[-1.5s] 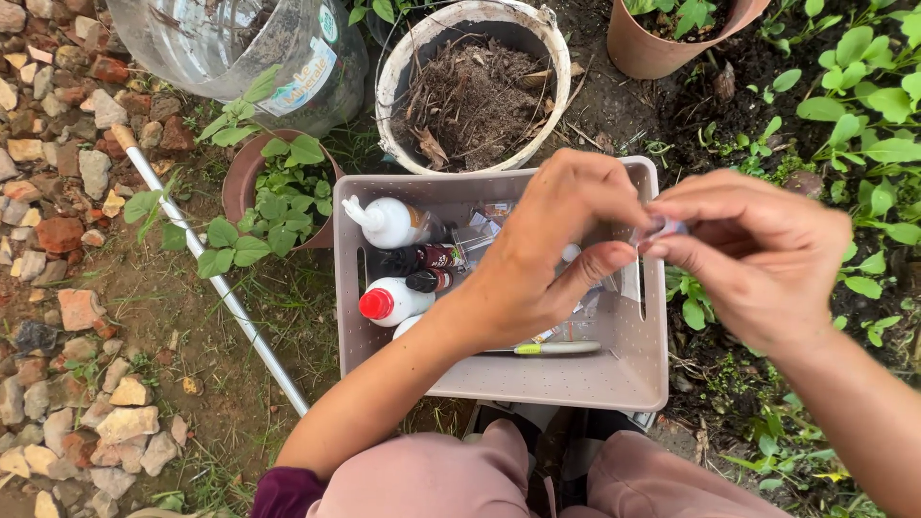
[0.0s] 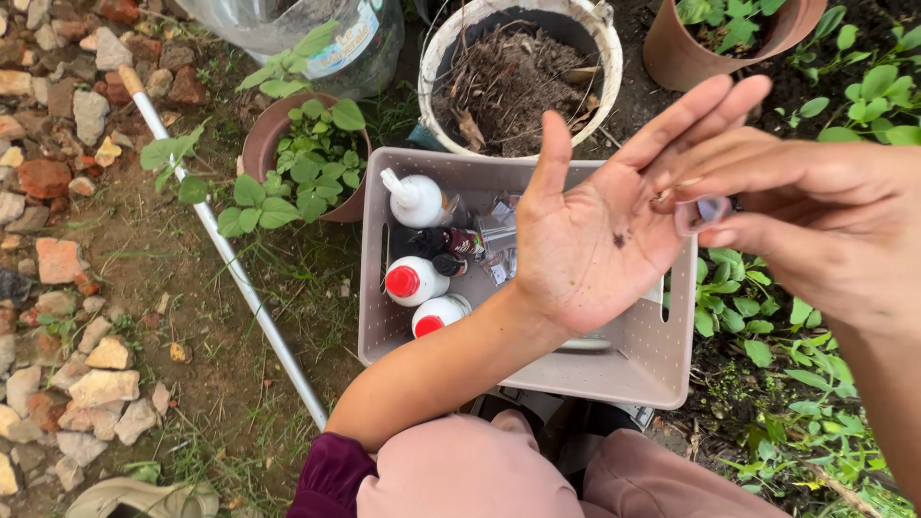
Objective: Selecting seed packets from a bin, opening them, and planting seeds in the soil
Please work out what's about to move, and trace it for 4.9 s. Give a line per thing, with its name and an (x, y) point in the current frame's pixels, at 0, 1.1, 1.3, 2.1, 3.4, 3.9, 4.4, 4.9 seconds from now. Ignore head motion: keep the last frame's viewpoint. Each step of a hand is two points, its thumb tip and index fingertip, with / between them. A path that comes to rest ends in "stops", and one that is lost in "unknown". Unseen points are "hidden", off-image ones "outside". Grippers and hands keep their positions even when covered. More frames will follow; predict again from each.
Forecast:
small clear zip packet of tiny seeds: (702, 213) (708, 195) (705, 203) (701, 241) hidden hidden hidden hidden
pinch of tiny dark seeds: (620, 239) hidden hidden hidden (646, 244) (649, 249) (639, 250) (606, 243)
left hand: (552, 104)/(725, 86) (692, 191)/(732, 142) (668, 186)/(729, 129) (631, 220)/(648, 213) (542, 119)/(709, 61) (546, 119)/(725, 62) (538, 115)/(705, 58) (523, 123)/(649, 56)
right hand: (708, 239)/(695, 197) (704, 185)/(737, 170) (708, 191)/(732, 183) (709, 241)/(694, 225) (673, 261)/(665, 228) (681, 250)/(658, 220) (647, 266)/(642, 232) (621, 244)/(609, 236)

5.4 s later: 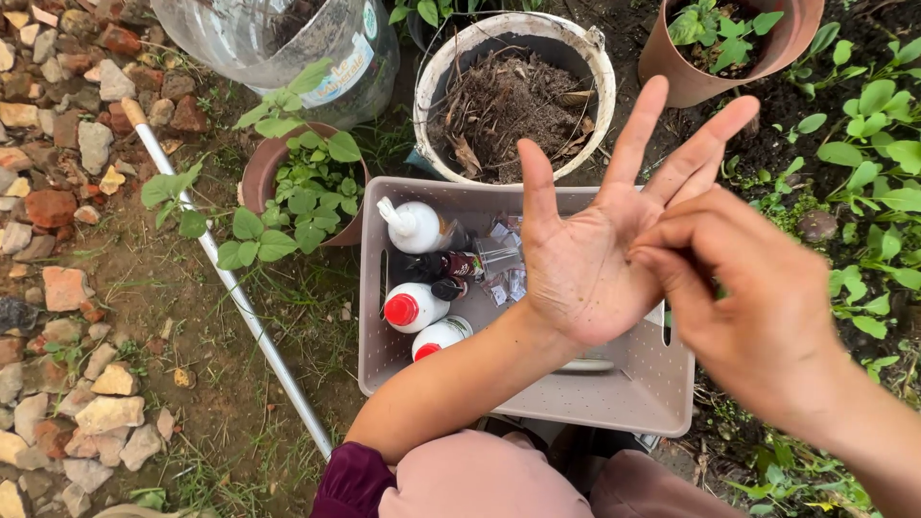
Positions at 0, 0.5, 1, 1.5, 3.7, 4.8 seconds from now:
left hand: (525, 141)/(661, 79) (528, 144)/(684, 81) (554, 152)/(680, 109) (568, 145)/(703, 109) unknown
right hand: (641, 246)/(640, 252) (642, 288)/(635, 265) (652, 285)/(642, 300) (670, 267)/(672, 265) (859, 31)/(853, 35) (870, 53)/(856, 61)

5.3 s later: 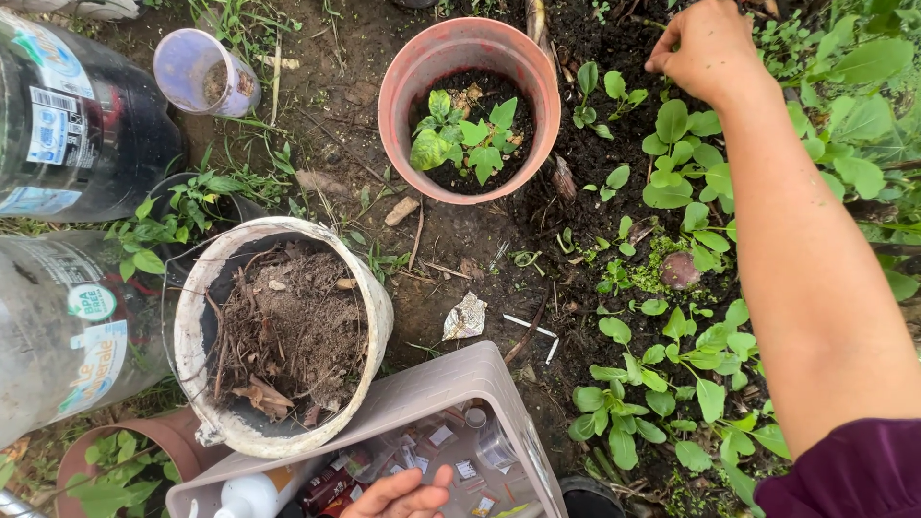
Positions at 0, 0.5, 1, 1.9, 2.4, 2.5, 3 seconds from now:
right hand: (648, 66)/(649, 67) (650, 31)/(648, 40) (648, 28)/(643, 36) (669, 67)/(637, 47) (670, 76)/(629, 62) (672, 63)/(635, 46) (676, 72)/(648, 59)

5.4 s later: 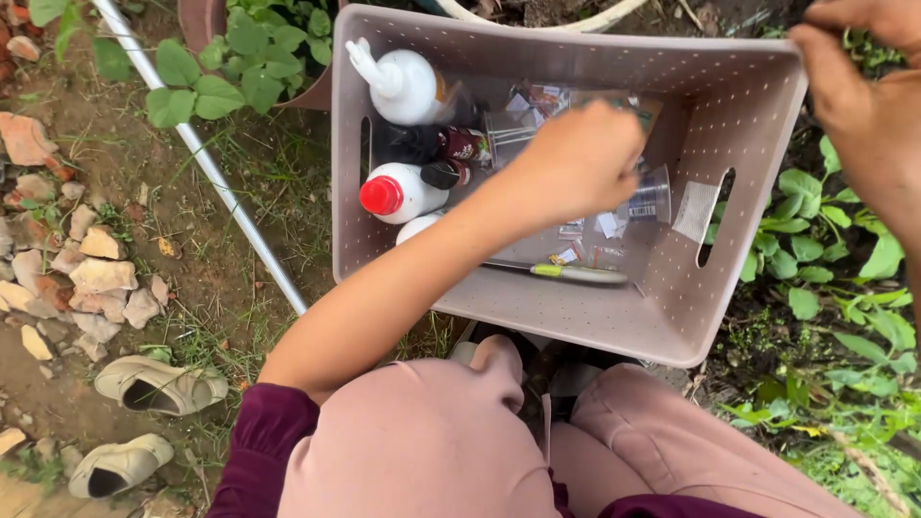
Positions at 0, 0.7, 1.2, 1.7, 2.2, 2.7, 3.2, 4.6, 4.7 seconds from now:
clear seed packet with barcode label: hidden hidden hidden hidden (594, 149) (692, 134) (706, 133) (714, 127) (712, 127)
left hand: (616, 169)/(612, 178) (556, 206)/(575, 206) (559, 192)/(572, 166) (566, 198)/(577, 189) (573, 194)/(589, 177) (658, 139)/(652, 130) (691, 131)/(672, 116) (544, 149)/(564, 140) (549, 146)/(561, 140)

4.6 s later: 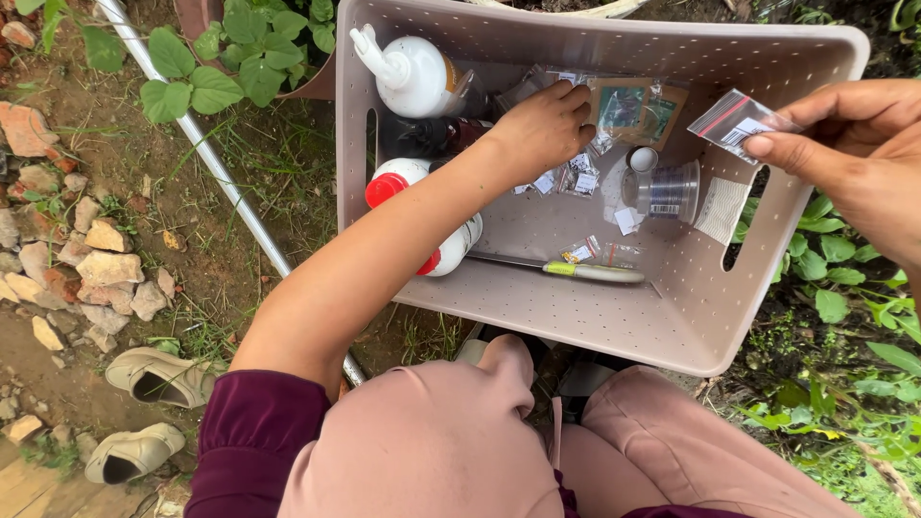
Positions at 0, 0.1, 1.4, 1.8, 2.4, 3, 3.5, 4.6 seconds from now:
clear seed packet with barcode label: (738, 127) (736, 126) (743, 124) (747, 114) (732, 126) (795, 119) (803, 120) (877, 82)
clear seed packet with white label: hidden hidden (606, 166) (691, 149) (712, 226) (691, 158) (720, 189) (788, 185)
left hand: (552, 143)/(573, 133) (557, 140)/(571, 134) (601, 177)/(591, 160) (675, 161)/(679, 121) (684, 221)/(685, 209) (694, 192)/(645, 196) (739, 226)/(683, 223) (723, 226)/(726, 164)
right hand: (747, 143)/(765, 120) (747, 143)/(765, 120) (751, 134)/(773, 117) (754, 132)/(772, 105) (747, 149)/(754, 121) (773, 160)/(791, 127) (777, 205)/(786, 143) (843, 154)/(846, 132)

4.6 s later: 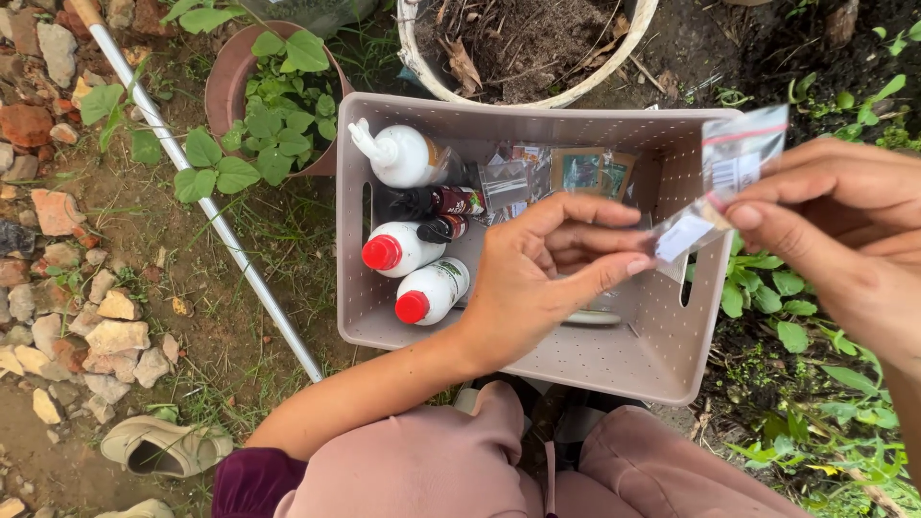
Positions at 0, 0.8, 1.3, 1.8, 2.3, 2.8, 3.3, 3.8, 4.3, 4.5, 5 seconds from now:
clear seed packet with barcode label: (741, 154) (647, 149) hidden hidden hidden hidden hidden hidden hidden hidden hidden
clear seed packet with white label: (688, 232) (639, 182) hidden hidden hidden hidden hidden hidden hidden hidden hidden
white bottle with orange flip cap: hidden hidden hidden hidden outside (619, 174) (623, 207) (440, 43) (534, 114) (562, 149) (574, 151)
left hand: (638, 266)/(634, 218) (532, 144)/(531, 119) unknown
right hand: (730, 206)/(729, 191) (650, 185)/(666, 187) (650, 182)/(652, 151) (651, 182)/(649, 150) (643, 170)/(638, 150) (738, 140)/(746, 142) (718, 138)/(728, 166) (789, 123)/(797, 39) (742, 115)/(716, 32) (710, 124)/(678, 69) (795, 127)/(702, 86)

